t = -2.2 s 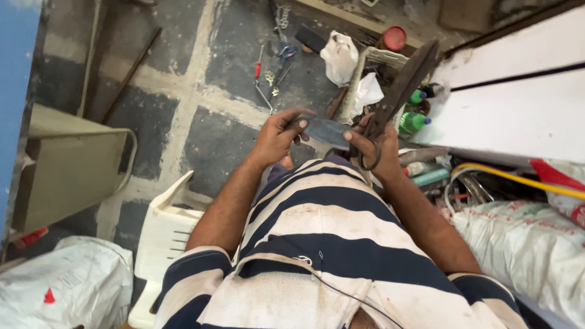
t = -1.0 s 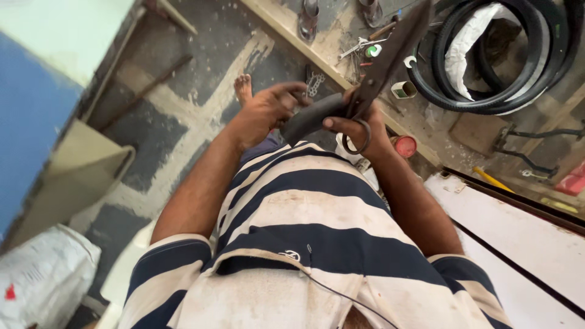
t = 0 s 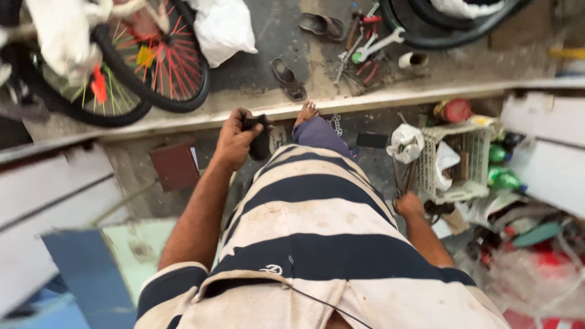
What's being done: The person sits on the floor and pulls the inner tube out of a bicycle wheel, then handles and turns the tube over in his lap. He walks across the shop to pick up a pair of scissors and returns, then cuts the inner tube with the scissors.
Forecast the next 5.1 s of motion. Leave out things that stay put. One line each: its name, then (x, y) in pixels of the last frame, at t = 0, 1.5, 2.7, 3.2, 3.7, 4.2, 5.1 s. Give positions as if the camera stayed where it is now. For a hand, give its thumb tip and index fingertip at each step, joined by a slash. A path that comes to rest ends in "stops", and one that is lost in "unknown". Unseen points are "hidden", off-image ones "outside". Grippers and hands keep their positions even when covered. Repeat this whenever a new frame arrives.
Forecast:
large metal scissors: (401, 181) (243, 137) hidden hidden hidden outside outside
short black rubber piece: (259, 135) outside outside outside outside outside outside
left hand: (260, 123)/(257, 116) outside outside outside outside outside outside
right hand: (392, 196)/(404, 195) (235, 119)/(238, 135) (347, 106)/(353, 111) (365, 91)/(372, 95) (370, 9)/(380, 13) outside outside

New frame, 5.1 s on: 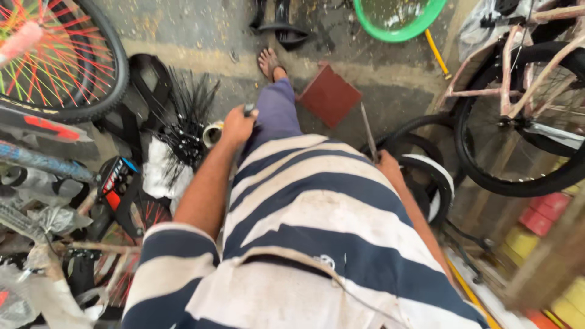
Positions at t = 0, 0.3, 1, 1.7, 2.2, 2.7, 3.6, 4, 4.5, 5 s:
large metal scissors: (370, 137) (393, 94) (373, 48) (257, 55) hidden hidden (246, 42) stops
short black rubber piece: (249, 110) (270, 105) (303, 109) (220, 29) outside outside (271, 21) (260, 13) (255, 16) (269, 19)
left hand: (257, 113)/(249, 111) (279, 112)/(256, 112) (314, 105)/(312, 112) (217, 27)/(215, 28) (241, 1)/outside unknown
right hand: (364, 159)/(376, 154) (382, 127)/(399, 117) (386, 68)/(385, 68) (259, 61)/(258, 49) (259, 17)/(258, 13) outside (279, 22)/(272, 3) (282, 56)/(263, 16) (281, 52)/(264, 18) (293, 1)/(274, 19)

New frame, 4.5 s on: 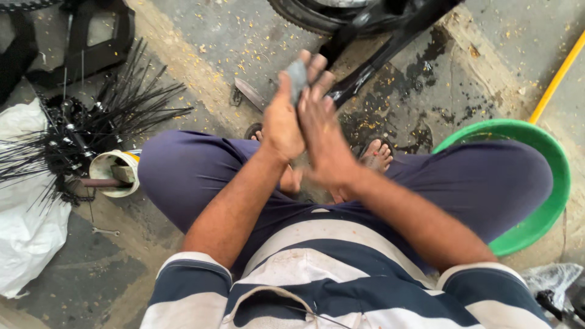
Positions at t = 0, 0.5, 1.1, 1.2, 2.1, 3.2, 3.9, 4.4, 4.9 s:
large metal scissors: (252, 97) (252, 97) (252, 97) (252, 97) (252, 97) (239, 82) (330, 110) (329, 118) (326, 118)
short black rubber piece: (295, 78) (312, 99) (294, 99) (307, 97) (312, 92) (281, 92) (274, 91) (273, 116) (274, 121)
left hand: (285, 78)/(310, 59) (286, 76)/(316, 61) (270, 72)/(299, 55) (281, 74)/(306, 60) (294, 69)/(297, 62) (286, 78)/(290, 70) (286, 71)/(288, 64) (290, 99)/(296, 90) (295, 107)/(298, 100)
right hand: (293, 158)/(307, 92) (374, 108)/(320, 107) (351, 81)/(372, 50) (325, 112)/(336, 77) (332, 108)/(338, 93) (258, 117)/(255, 98) (324, 137)/(335, 124) (323, 164)/(348, 117) (320, 164)/(345, 118)

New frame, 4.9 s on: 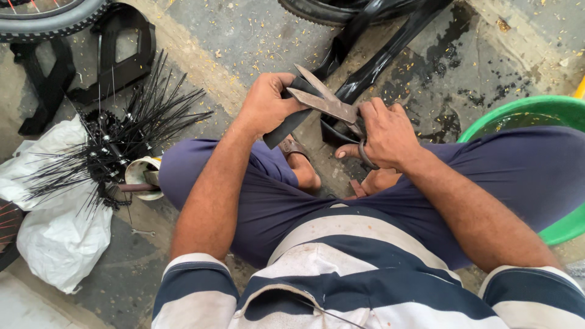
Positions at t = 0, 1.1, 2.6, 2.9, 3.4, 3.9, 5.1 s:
large metal scissors: (341, 111) (335, 114) (393, 73) (414, 65) (436, 60) (434, 54) (434, 102)
short black rubber piece: (289, 119) (285, 124) (332, 95) (339, 93) (376, 85) (380, 94) (396, 102)
black bicycle inner tube: (349, 91) (349, 91) (349, 91) (349, 91) (337, 112) (338, 110) (343, 124)
left hand: (309, 103)/(312, 95) (307, 108)/(310, 98) (315, 89)/(305, 63) (311, 84)/(308, 67) (319, 91)/(297, 103) (320, 88)/(320, 90) (352, 157)/(354, 150)
right hand: (339, 159)/(361, 110) (336, 155)/(362, 128) (351, 114)/(369, 101) (368, 99)/(389, 85) (394, 93)/(414, 80) (392, 94)/(409, 75) (427, 89)/(439, 82)

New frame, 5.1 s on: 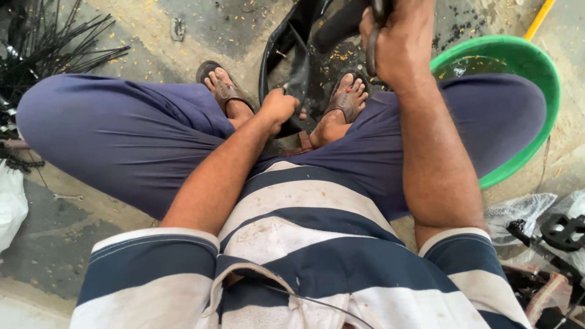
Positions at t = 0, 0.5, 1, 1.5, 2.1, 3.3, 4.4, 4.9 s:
large metal scissors: (376, 23) (353, 15) (329, 20) (306, 24) outside outside outside outside
short black rubber piece: (336, 27) (344, 48) (334, 78) (326, 76) (319, 28) (331, 16) (324, 24) (321, 35)
black bicycle inner tube: (291, 64) (291, 69) (298, 57) (283, 62) (284, 77) (285, 70) (273, 66) (267, 68)
left hand: (299, 102)/(302, 95) (301, 93)/(300, 92) (308, 105)/(296, 83) (297, 118)/(296, 98) (299, 96)/(305, 84) (307, 104)/(309, 77) (299, 103)/(297, 73) (293, 92)/(291, 71)
right hand: (372, 11)/outside (358, 24)/(367, 0) (312, 44)/(338, 28) (301, 53)/(322, 26) outside outside outside outside

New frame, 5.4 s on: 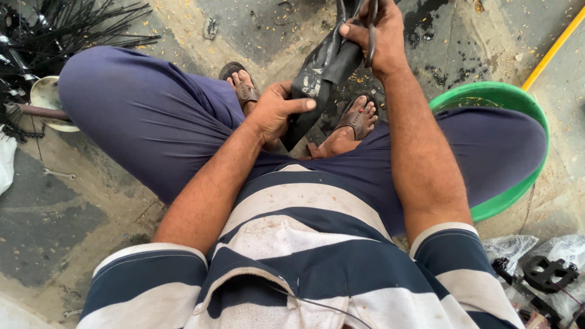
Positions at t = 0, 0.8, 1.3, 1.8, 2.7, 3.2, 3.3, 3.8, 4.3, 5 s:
large metal scissors: (371, 23) (373, 28) (387, 25) (392, 22) (389, 25) (386, 30) (395, 30) (389, 29) (362, 37) (383, 36)
short black rubber piece: (343, 60) (348, 67) (356, 53) (360, 47) (356, 57) (354, 66) (365, 74) (342, 83) (332, 85) (335, 74)
black bicycle inner tube: (313, 78) (313, 84) (319, 76) (322, 72) (320, 78) (321, 79) (321, 79) (323, 85) (312, 93) (312, 95)
left hand: (311, 104)/(315, 91) (314, 119)/(316, 92) (307, 127)/(294, 88) (302, 114)/(305, 98) (314, 118)/(311, 90) (310, 120)/(320, 83) (312, 120)/(320, 82) (314, 125)/(324, 80) (312, 123)/(323, 86) (312, 123)/(321, 85)
right hand: (342, 28)/(362, 11) (346, 29)/(365, 14) (365, 14)/outside (369, 9)/outside (361, 19)/(383, 1) (358, 35)/(375, 25) (364, 39)/(381, 28) (359, 60)/(371, 30) (336, 57)/(354, 33) (350, 51)/(358, 28)

